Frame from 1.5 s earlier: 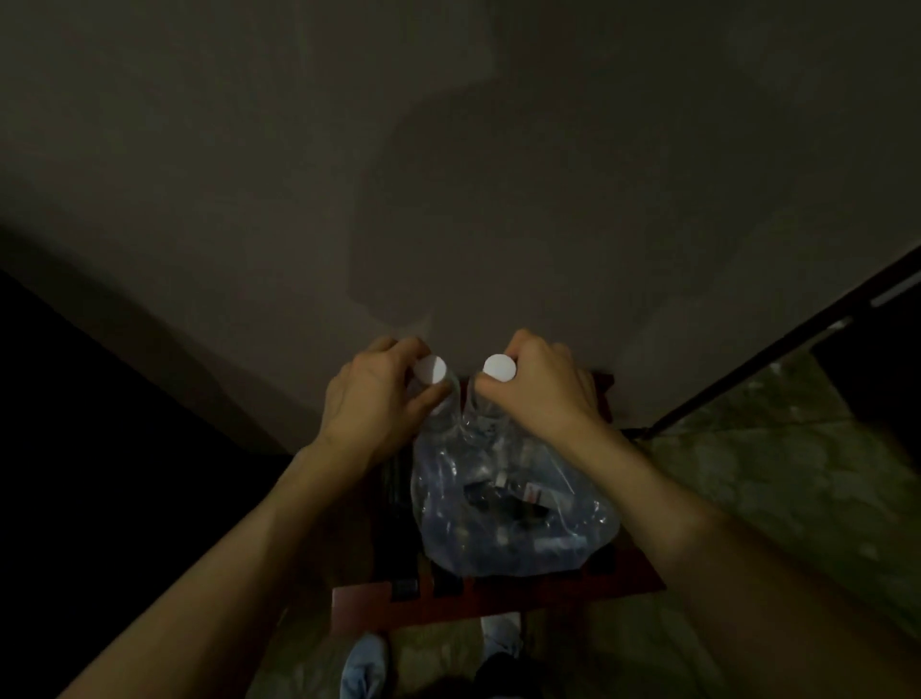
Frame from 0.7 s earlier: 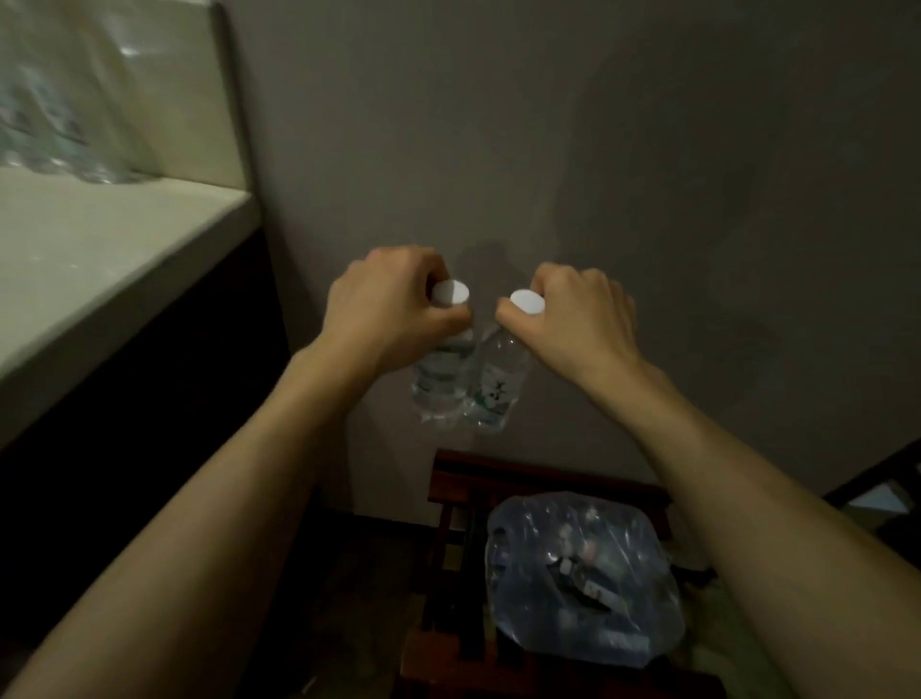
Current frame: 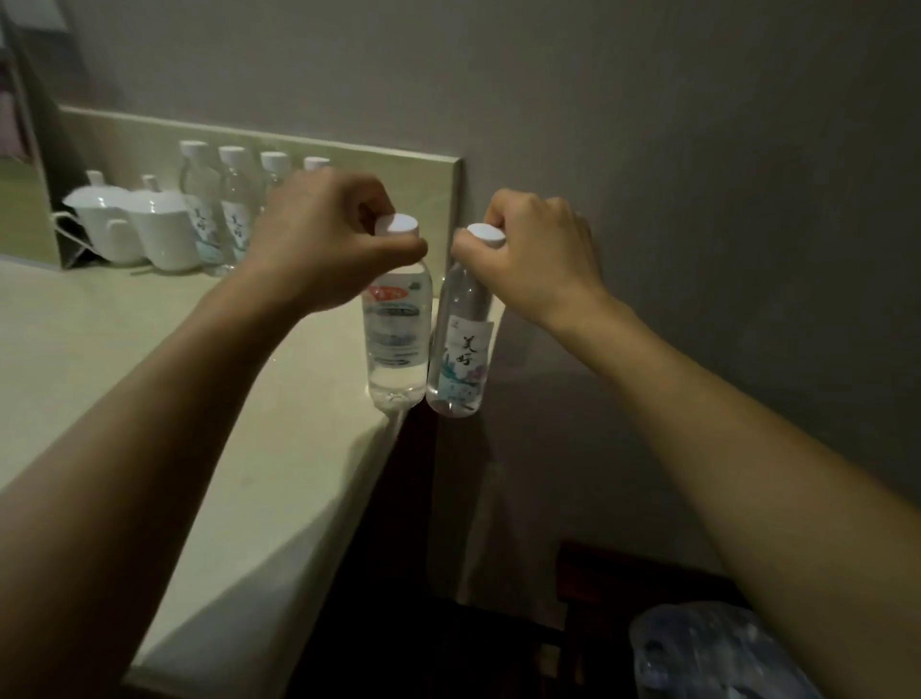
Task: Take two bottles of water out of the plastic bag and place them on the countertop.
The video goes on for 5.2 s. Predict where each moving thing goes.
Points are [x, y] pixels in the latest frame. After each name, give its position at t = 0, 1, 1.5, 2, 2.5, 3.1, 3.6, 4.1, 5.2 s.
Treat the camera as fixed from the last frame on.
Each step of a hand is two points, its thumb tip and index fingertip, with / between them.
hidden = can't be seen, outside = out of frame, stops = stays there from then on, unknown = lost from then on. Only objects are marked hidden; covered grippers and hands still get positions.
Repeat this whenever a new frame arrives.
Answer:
clear water bottle with white cap: [397, 317] [275, 265] [282, 267] [296, 267] [342, 250] [346, 242] [349, 232] stops
clear water bottle with white cap: [465, 326] [358, 273] [373, 283] [375, 280] [401, 257] [407, 253] [405, 243] stops
left hand: [432, 234]/[400, 228] [334, 277]/[315, 242] [332, 304]/[312, 238] [341, 328]/[323, 283] [363, 303]/[351, 273] [367, 293]/[341, 273] [365, 277]/[342, 265] stops
right hand: [462, 229]/[492, 242] [331, 276]/[373, 295] [338, 332]/[378, 309] [344, 323]/[385, 307] [369, 297]/[406, 290] [381, 298]/[413, 286] [380, 285]/[412, 277] [383, 279]/[416, 274] [385, 276]/[419, 272]

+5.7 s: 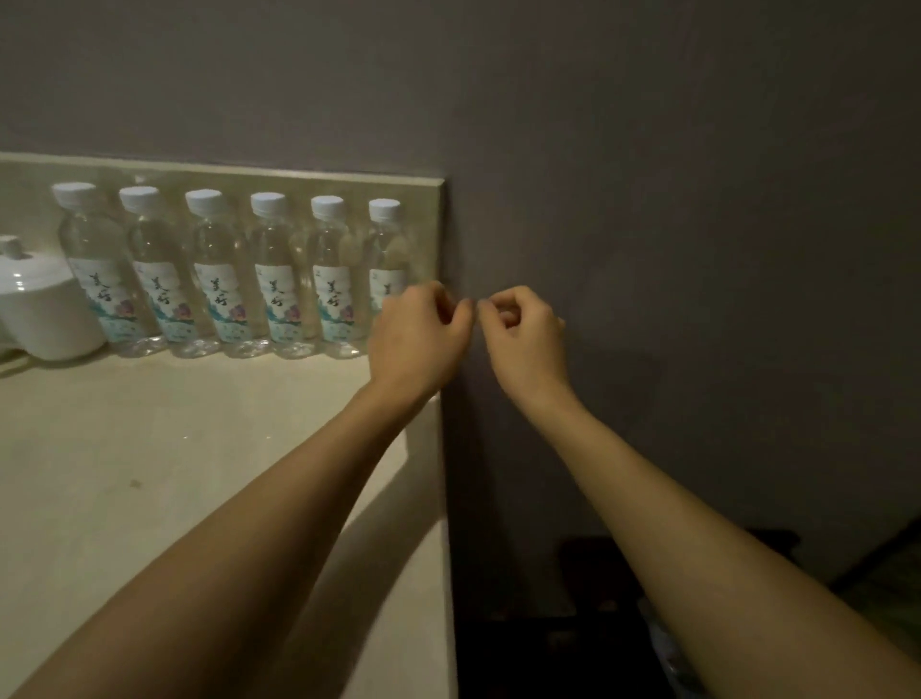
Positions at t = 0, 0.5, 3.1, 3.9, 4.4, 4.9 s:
clear water bottle with white cap: hidden hidden hidden [808, 607] [804, 570] [788, 568]
clear water bottle with white cap: hidden hidden hidden [856, 629] [868, 570] [850, 564]
clear plastic bag of bottles: hidden outside hidden [770, 652] stops
left hand: [473, 291]/[462, 321] [823, 410]/[786, 438] unknown
right hand: [482, 300]/[485, 312] [871, 438]/[869, 453] unknown

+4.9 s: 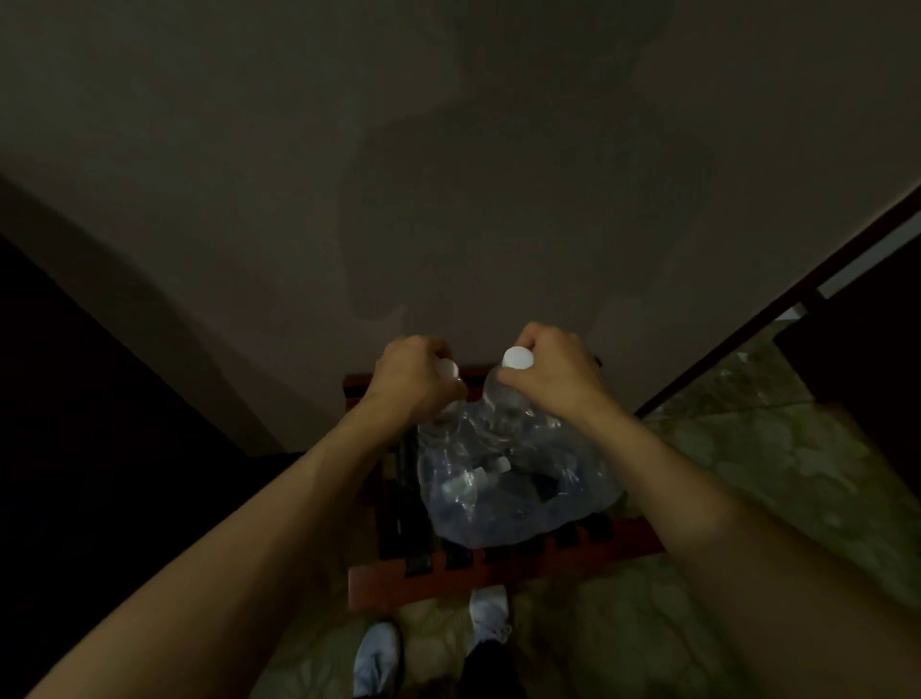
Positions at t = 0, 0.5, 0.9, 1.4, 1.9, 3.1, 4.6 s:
clear water bottle with white cap: [443, 401] [248, 409] outside hidden hidden hidden hidden
clear water bottle with white cap: [507, 393] [329, 419] outside hidden hidden hidden outside
left hand: [460, 381]/[451, 359] [307, 319]/[302, 267] outside unknown
right hand: [497, 372]/[516, 359] [354, 335]/[386, 310] outside unknown

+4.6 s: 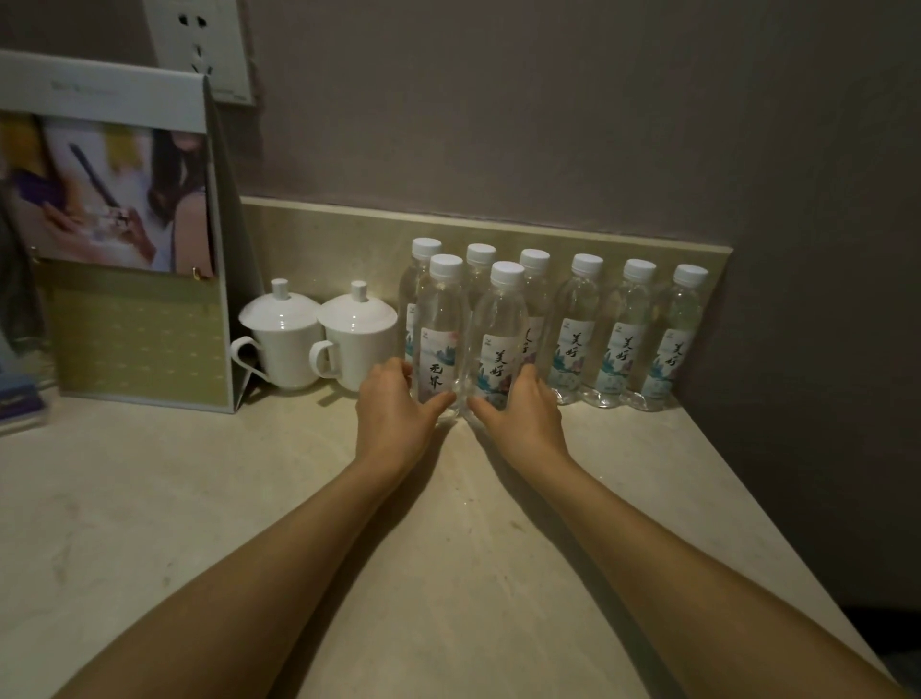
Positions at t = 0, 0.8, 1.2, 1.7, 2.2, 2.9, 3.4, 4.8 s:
clear water bottle with white cap: [439, 340] [443, 337] [444, 338] [443, 337] [446, 338] [445, 337] [509, 366] hidden
clear water bottle with white cap: [498, 346] [503, 342] [504, 343] [503, 343] [504, 343] [504, 343] [563, 368] hidden
left hand: [454, 389]/[422, 372] [452, 385]/[424, 364] [452, 385]/[426, 363] [453, 385]/[424, 364] [454, 387]/[422, 365] [463, 387]/[424, 363] [673, 407]/[677, 444] outside
right hand: [471, 393]/[515, 366] [476, 388]/[512, 373] [477, 389]/[513, 373] [474, 389]/[519, 368] [478, 390]/[520, 368] [473, 389]/[517, 369] [686, 411]/[692, 423] outside

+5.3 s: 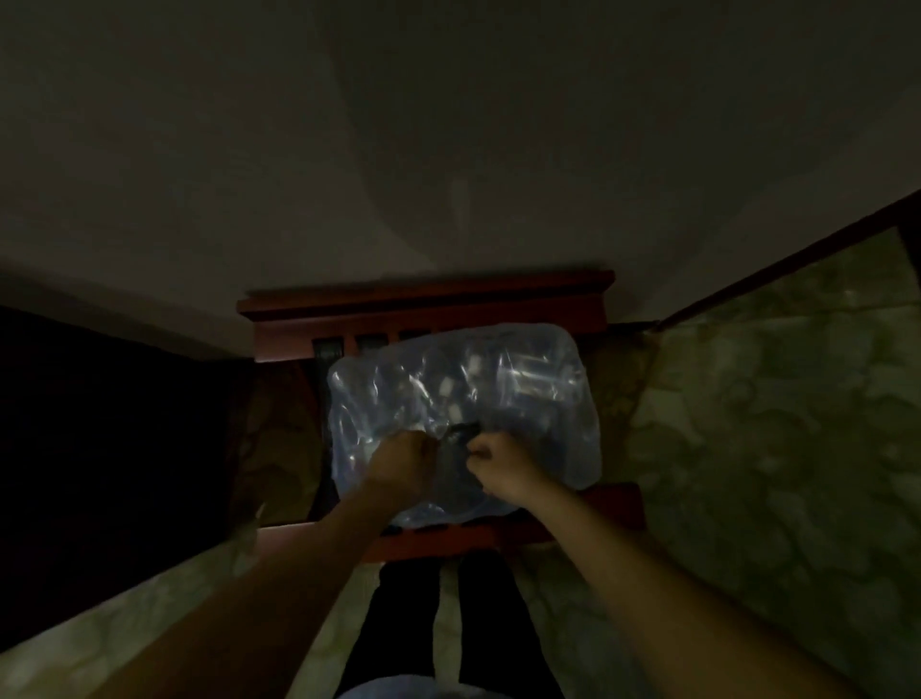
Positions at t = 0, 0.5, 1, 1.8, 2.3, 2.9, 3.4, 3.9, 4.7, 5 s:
clear water bottle with white cap: hidden hidden hidden hidden [434, 443] [425, 443] [382, 425] outside hidden hidden
clear water bottle with white cap: hidden hidden hidden hidden hidden hidden [469, 444] [219, 632] hidden hidden
left hand: [429, 434]/[430, 456] [431, 441]/[432, 431] [440, 443]/[440, 428] [466, 456]/[460, 442] [434, 435]/[442, 399] [432, 456]/[434, 425] [407, 405]/[376, 390] outside unknown
right hand: [465, 455]/[474, 471] [473, 433]/[473, 421] [467, 423]/[459, 419] [446, 423]/[455, 408] [447, 414]/[450, 383] [459, 445]/[447, 420] [465, 422]/[493, 411] [136, 585]/[274, 543] unknown

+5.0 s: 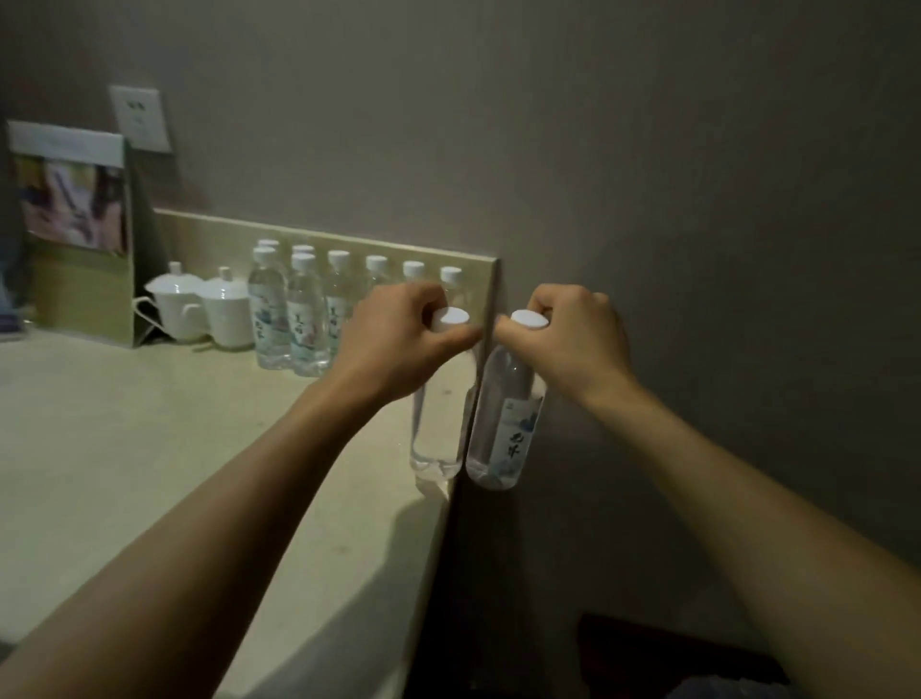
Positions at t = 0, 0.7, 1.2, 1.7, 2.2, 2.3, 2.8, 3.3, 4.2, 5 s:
clear water bottle with white cap: [443, 396] [325, 340] [325, 333] [335, 333] [343, 336] [343, 333] [343, 329] [349, 324] stops
clear water bottle with white cap: [508, 402] [373, 349] [361, 346] [383, 353] [387, 345] [387, 342] [385, 334] [386, 328] stops
left hand: [485, 320]/[444, 331] [362, 279]/[330, 288] [342, 280]/[358, 266] [350, 329]/[335, 307] [346, 369]/[338, 356] [345, 368]/[338, 356] [342, 362]/[323, 369] [345, 356]/[329, 363] stops
right hand: [499, 317]/[529, 334] [366, 283]/[397, 300] [345, 300]/[386, 320] [342, 388]/[393, 360] [347, 377]/[401, 356] [348, 373]/[405, 353] [353, 366]/[400, 355] [353, 360]/[398, 349] [358, 356]/[400, 345] [359, 355]/[406, 340]

